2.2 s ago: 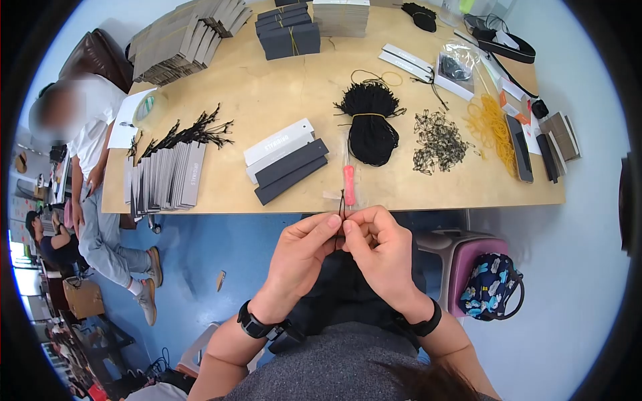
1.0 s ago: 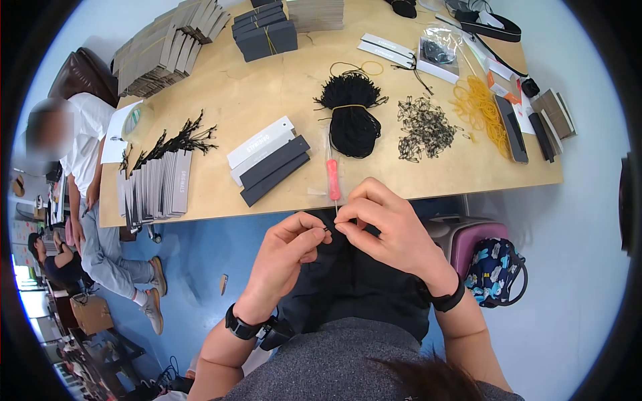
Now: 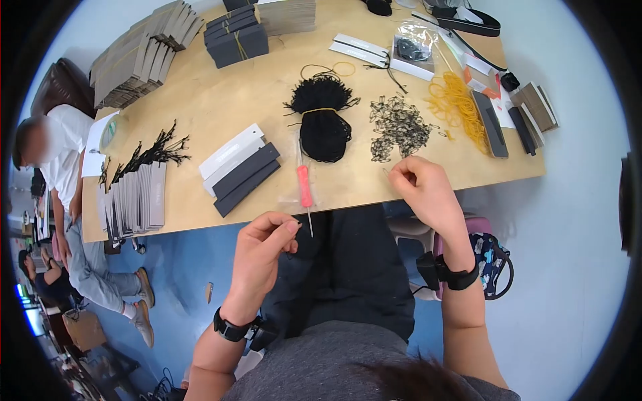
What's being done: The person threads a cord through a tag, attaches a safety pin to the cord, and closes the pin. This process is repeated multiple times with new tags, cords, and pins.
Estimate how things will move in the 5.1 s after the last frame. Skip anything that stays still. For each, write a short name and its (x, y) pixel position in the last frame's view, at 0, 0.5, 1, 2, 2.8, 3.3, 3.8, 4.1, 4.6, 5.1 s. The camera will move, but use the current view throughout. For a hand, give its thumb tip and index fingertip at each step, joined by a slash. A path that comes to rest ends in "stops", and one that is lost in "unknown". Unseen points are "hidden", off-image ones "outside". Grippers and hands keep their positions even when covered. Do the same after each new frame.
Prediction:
black cord: (298, 225) (301, 224) (303, 225) (281, 237) (257, 256) (259, 270) (279, 267) (291, 269) (306, 257) (303, 256)
small safety pin: (387, 171) (312, 221) (307, 227) (291, 230) hidden hidden hidden hidden hidden hidden
left hand: (291, 223)/(295, 222) (290, 224)/(296, 220) (291, 225)/(297, 223) (271, 237)/(278, 235) (252, 265)/(255, 251) (258, 272)/(263, 262) (278, 271)/(278, 259) (292, 278)/(286, 269) (299, 262)/(300, 249) (300, 260)/(305, 254)
right hand: (394, 175)/(398, 171) (315, 214)/(315, 231) (307, 228)/(306, 239) (301, 235)/(303, 230) (259, 250)/(266, 249) (258, 275)/(263, 274) (280, 272)/(287, 270) (289, 273)/(299, 271) (299, 260)/(316, 258) (304, 258)/(306, 250)

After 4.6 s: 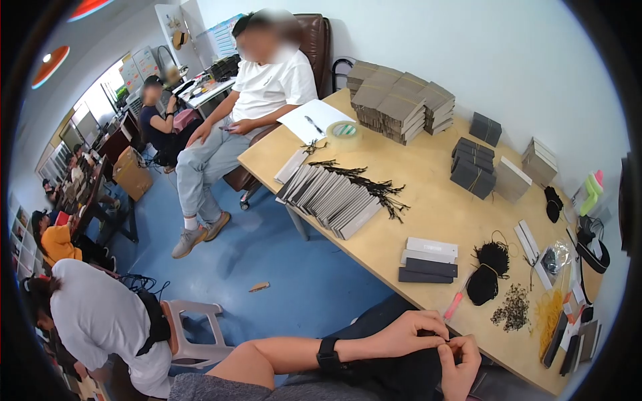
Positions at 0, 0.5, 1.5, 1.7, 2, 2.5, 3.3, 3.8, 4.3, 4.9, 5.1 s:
black cord: (446, 343) (443, 342) (439, 339) (439, 342) (436, 342) (445, 334) (442, 337) (450, 342) (449, 335) (455, 352) (457, 350)
left hand: (439, 343)/(443, 337) (436, 343)/(438, 342) (435, 345)/(433, 345) (433, 346)/(432, 348) (431, 345)/(430, 342) (435, 334)/(436, 334) (436, 336)/(441, 333) (442, 339)/(448, 337) (446, 332)/(450, 332) (435, 271)/(445, 259) (435, 252)/(441, 242)
right hand: (445, 342)/(450, 347) (448, 342)/(453, 339) (446, 344)/(449, 337) (441, 348)/(444, 343) (436, 348)/(441, 343) (453, 342)/(461, 337) (444, 340)/(451, 339) (457, 345)/(460, 346) (473, 352)/(489, 328) (457, 352)/(457, 354) (457, 351)/(457, 352)

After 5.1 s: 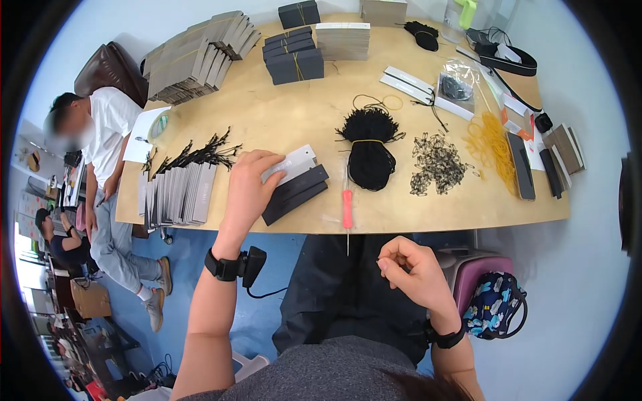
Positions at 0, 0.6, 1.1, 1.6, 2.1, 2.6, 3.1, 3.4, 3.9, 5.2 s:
black cord: (378, 262) (373, 261) (376, 263) (379, 267) (377, 270) (354, 254) (383, 245) (359, 267) (347, 260) (344, 269)
light grey tag: (287, 164) (286, 161) (291, 160) (283, 153) (299, 182) (334, 259) (334, 258) (336, 257) (337, 258) (322, 275)
dark grey tag: (299, 184) (299, 184) (299, 184) (299, 184) (316, 189) hidden hidden hidden hidden (319, 278)
left hand: (280, 172)/(279, 158) (275, 156)/(276, 154) (292, 160)/(290, 149) (293, 160)/(286, 146) (305, 191)/(302, 170) (340, 268)/(340, 248) (336, 256)/(339, 250) (337, 257)/(341, 252) (339, 256)/(342, 246) (328, 276)/(332, 268)
right hand: (379, 262)/(382, 263) (374, 262)/(377, 263) (377, 265)/(381, 265) (382, 269)/(384, 268) (379, 272)/(382, 272) (359, 267)/(363, 261) (387, 256)/(386, 255) (363, 274)/(365, 271) (360, 274)/(366, 269) (351, 277)/(351, 266)

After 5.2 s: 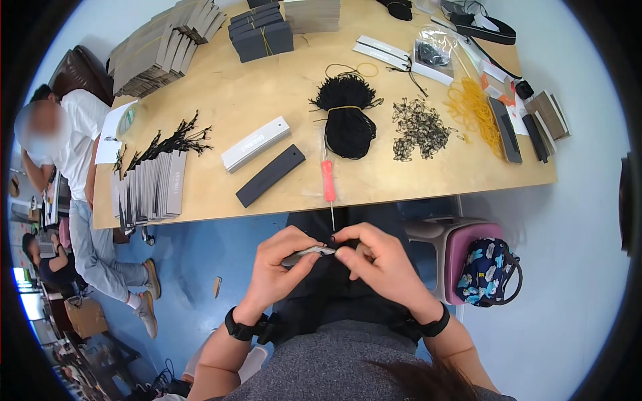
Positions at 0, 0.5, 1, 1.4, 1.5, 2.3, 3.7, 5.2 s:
black cord: (332, 246) (337, 255) (318, 255) (323, 248) (326, 246) (167, 117) hidden hidden
light grey tag: (308, 255) (303, 255) (300, 256) (304, 251) (304, 258) (168, 161) hidden hidden
black cord: hidden hidden hidden hidden hidden hidden (344, 173) (352, 236)
left hand: (316, 255)/(319, 246) (307, 256)/(309, 249) (302, 250)/(306, 246) (307, 251)/(313, 242) (308, 256)/(317, 247) (167, 156)/(160, 135) (332, 173)/(351, 176) (349, 240)/(355, 241)
right hand: (341, 253)/(339, 242) (362, 236)/(359, 261) (331, 264)/(334, 278) (332, 255)/(333, 253) (359, 235)/(360, 236) (357, 237)/(354, 224) (361, 178)/(362, 173) (363, 238)/(364, 221)

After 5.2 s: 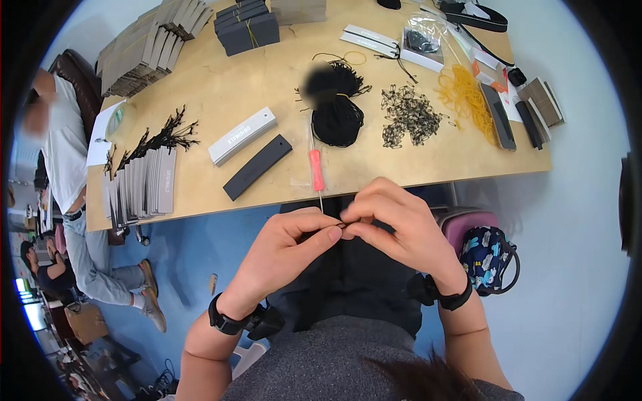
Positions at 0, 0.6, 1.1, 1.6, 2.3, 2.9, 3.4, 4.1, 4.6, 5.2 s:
black cord: (341, 226) (327, 210) (337, 192) (333, 193) (330, 203) (336, 216) (335, 224) (326, 228) (325, 223) (342, 220)
small safety pin: hidden (397, 146) (371, 181) (344, 197) (337, 204) (336, 219) (336, 225) hidden hidden hidden
left hand: (338, 230)/(345, 231) (322, 211)/(324, 210) (328, 192)/(331, 191) (324, 197)/(327, 191) (317, 204)/(324, 202) (325, 222)/(331, 213) (327, 228)/(333, 221) (324, 233)/(326, 228) (321, 228)/(323, 221) (304, 225)/(308, 221)
right hand: (353, 227)/(352, 209) (405, 149)/(408, 148) (372, 175)/(372, 185) (346, 189)/(347, 208) (346, 209)/(347, 199) (342, 227)/(351, 219) (342, 232)/(350, 219) (337, 235)/(337, 226) (338, 229)/(338, 220) (376, 214)/(382, 207)

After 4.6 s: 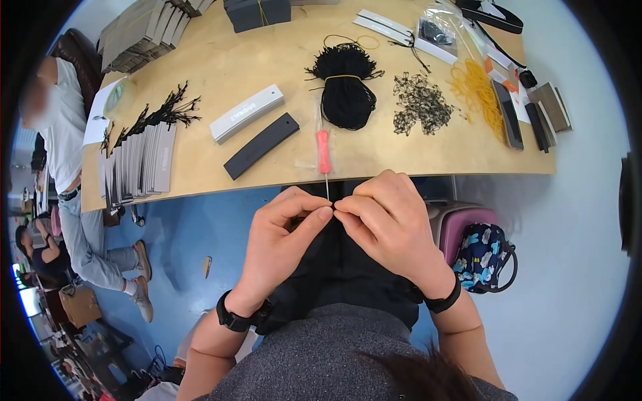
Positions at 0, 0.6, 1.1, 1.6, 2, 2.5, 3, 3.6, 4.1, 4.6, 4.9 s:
black cord: (333, 208) (350, 205) (336, 197) (352, 211) (343, 215) (354, 225) (335, 204) (336, 201) (334, 204) (323, 223) (323, 228)
light grey tag: (246, 110) (246, 110) (246, 110) (255, 96) (271, 131) (275, 154) (317, 208) (319, 199) (319, 198) (308, 226) (308, 232)
dark grey tag: (261, 145) (261, 145) (261, 145) (261, 145) (290, 133) (297, 144) hidden hidden hidden hidden hidden
left hand: (328, 213)/(330, 206) (310, 209)/(314, 204) (325, 194)/(328, 185) (258, 106)/(252, 89) (274, 140)/(266, 121) (271, 163)/(264, 137) (317, 220)/(316, 191) (317, 200)/(326, 190) (317, 201)/(326, 190) (306, 231)/(316, 218) (306, 237)/(315, 223)
right hand: (347, 214)/(348, 205) (386, 201)/(393, 194) (341, 203)/(335, 196) (359, 213)/(360, 216) (354, 223)/(355, 225) (360, 229)/(362, 231) (343, 211)/(346, 207) (348, 208)/(352, 201) (346, 211)/(350, 207) (342, 224)/(339, 213) (329, 217)/(330, 221)

